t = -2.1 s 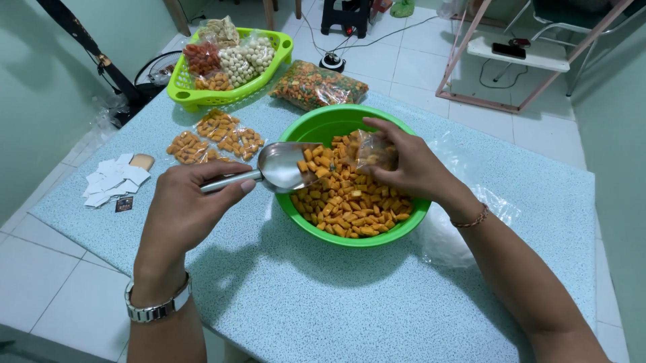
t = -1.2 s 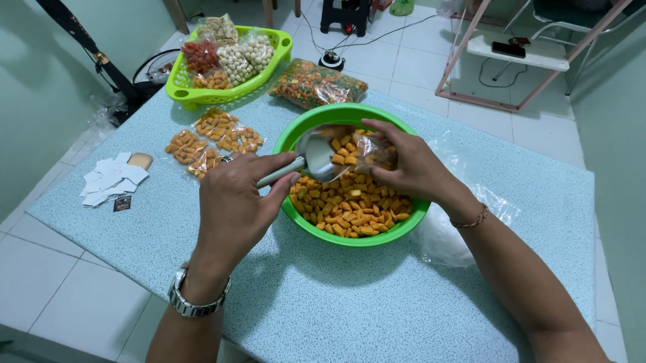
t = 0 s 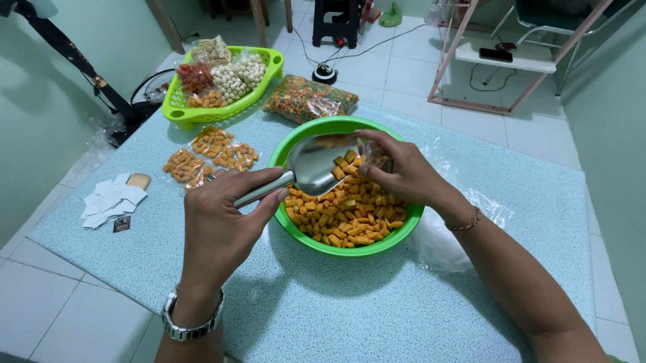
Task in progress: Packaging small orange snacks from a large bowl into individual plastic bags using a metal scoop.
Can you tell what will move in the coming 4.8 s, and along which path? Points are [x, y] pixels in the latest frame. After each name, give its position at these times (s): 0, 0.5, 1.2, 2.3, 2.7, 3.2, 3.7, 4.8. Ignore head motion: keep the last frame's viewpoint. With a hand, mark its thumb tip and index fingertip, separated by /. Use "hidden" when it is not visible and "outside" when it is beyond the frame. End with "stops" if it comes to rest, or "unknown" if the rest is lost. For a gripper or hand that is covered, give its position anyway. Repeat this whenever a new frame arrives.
metal scoop: [309, 168] [312, 156] [310, 195] [319, 199] stops
small clear bag of orange snacks: [374, 157] [369, 157] [373, 149] [347, 193] [348, 185] [345, 201] [323, 296] [310, 324]
left hand: [287, 190]/[285, 170] [290, 176]/[295, 157] [291, 210]/[288, 197] [340, 168]/[331, 158] [353, 204]/[331, 173] [331, 175]/[322, 170] [264, 286]/[236, 231] [273, 292]/[277, 295]
right hand: [364, 171]/[357, 132] [358, 174]/[354, 126] [370, 163]/[370, 123] [335, 213]/[324, 190] [355, 182]/[334, 179] [334, 232]/[329, 211] [334, 327]/[320, 309] [307, 341]/[311, 339]

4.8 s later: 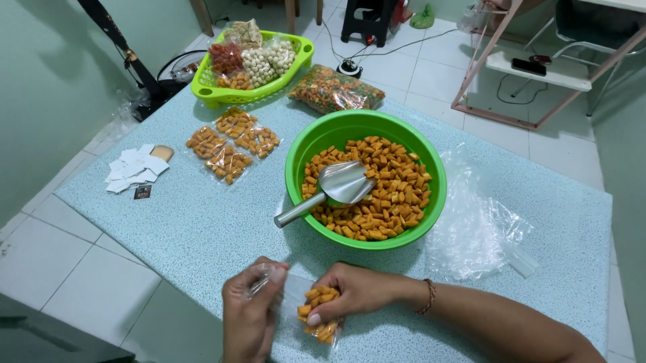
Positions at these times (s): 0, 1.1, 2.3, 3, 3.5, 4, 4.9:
small clear bag of orange snacks: [315, 309] [300, 280] [298, 273] [301, 292] [307, 296] [311, 297] [300, 289]
left hand: [282, 273]/[286, 276] [297, 288]/[295, 272] [305, 298]/[287, 267] [270, 276]/[271, 275] [258, 277]/[245, 254] [205, 280]/[203, 244] [297, 288]/[284, 264]
right hand: [311, 324]/[315, 323] [310, 289]/[301, 287] [306, 294]/[298, 280] [312, 287]/[300, 284] [319, 290]/[307, 284] [322, 292]/[313, 293] [313, 287]/[300, 282]

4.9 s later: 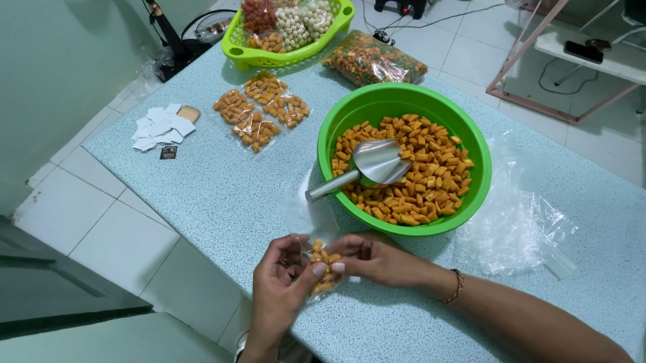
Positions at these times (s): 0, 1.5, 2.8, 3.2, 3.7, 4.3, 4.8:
small clear bag of orange snacks: [323, 266] [321, 252] [317, 252] [321, 257] [321, 254] [319, 249] [297, 239]
left hand: [321, 266]/[308, 239] [322, 262]/[286, 214] [314, 270]/[271, 227] [320, 275]/[315, 243] [321, 274]/[315, 250] [310, 267]/[273, 221] [297, 256]/[285, 234]
right hand: [337, 266]/[322, 259] [335, 267]/[319, 250] [338, 267]/[323, 244] [339, 273]/[323, 244] [341, 268]/[326, 239] [340, 267]/[326, 237] [340, 267]/[328, 229]

